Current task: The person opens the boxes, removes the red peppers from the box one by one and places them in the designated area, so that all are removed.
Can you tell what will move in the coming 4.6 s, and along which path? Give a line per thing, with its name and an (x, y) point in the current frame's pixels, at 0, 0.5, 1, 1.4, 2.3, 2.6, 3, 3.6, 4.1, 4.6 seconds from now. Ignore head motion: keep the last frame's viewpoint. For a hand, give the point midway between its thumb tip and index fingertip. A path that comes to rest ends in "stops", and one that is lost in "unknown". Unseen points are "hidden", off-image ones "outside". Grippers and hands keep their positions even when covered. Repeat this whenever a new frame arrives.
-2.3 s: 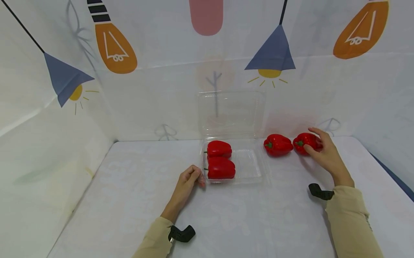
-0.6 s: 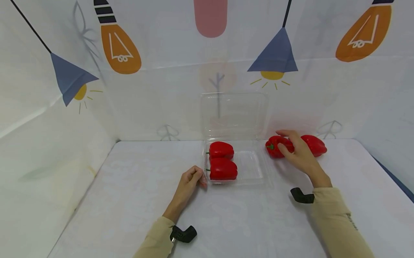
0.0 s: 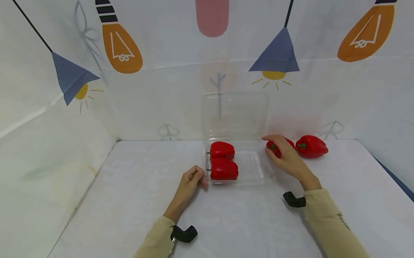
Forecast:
red bell pepper: (224, 170) (224, 170) (224, 170) (224, 170) (224, 170) (224, 169) (225, 168) (226, 166) (228, 165) (234, 161)
right hand: (267, 147) (253, 156) (242, 164) (237, 168) (232, 170) (232, 170) (233, 169) (235, 164) (236, 162) (242, 158)

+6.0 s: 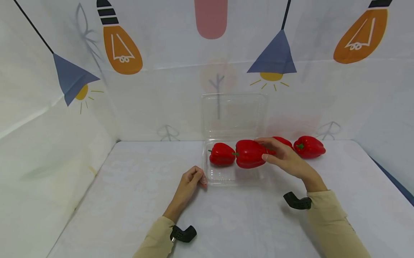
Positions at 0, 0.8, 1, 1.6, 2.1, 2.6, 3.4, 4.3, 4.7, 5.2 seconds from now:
red bell pepper: (251, 154) (259, 153) (264, 151) (278, 154) (286, 156) (289, 158) (292, 163) stops
right hand: (262, 151) (271, 150) (277, 149) (292, 151) (299, 153) (302, 156) (304, 161) stops

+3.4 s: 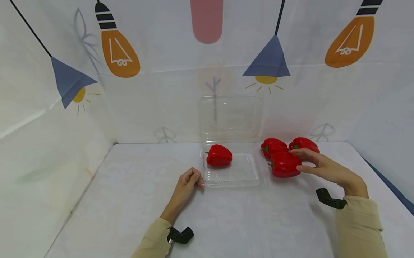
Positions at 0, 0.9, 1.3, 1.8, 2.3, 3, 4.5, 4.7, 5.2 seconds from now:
right hand: (298, 162) (296, 165) (297, 165) (297, 164) (299, 157) (297, 153) (272, 156) (269, 158) (259, 161)

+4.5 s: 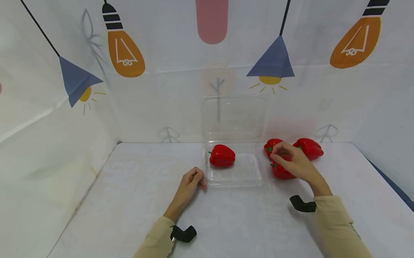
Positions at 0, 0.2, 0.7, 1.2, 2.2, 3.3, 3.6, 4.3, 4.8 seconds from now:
red bell pepper: (223, 156) (223, 156) (223, 156) (223, 156) (222, 155) (222, 159) (222, 159) (227, 152) (232, 153)
right hand: (276, 157) (272, 158) (263, 161) (248, 162) (227, 154) (222, 157) (222, 157) (227, 151) (232, 153)

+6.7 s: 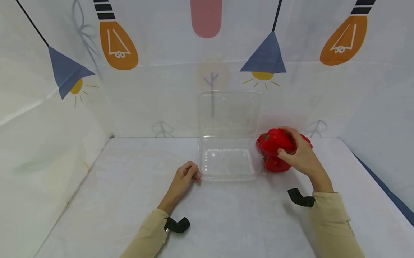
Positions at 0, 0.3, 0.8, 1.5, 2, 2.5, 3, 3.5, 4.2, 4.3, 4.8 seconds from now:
red bell pepper: (277, 143) (279, 145) (287, 147) (295, 147) (302, 150) (304, 152) (306, 153) (307, 154) (309, 155) (308, 155) (306, 157)
right hand: (281, 140) (282, 143) (290, 144) (300, 148) (309, 151) (311, 154) (313, 155) (314, 155) (316, 157) (316, 157) (313, 158)

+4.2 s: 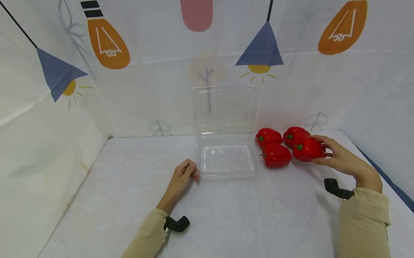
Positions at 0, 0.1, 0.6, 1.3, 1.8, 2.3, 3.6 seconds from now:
clear plastic clamshell box: (227, 155) (227, 155) (227, 155) (227, 155) (227, 155) (232, 179) (235, 196)

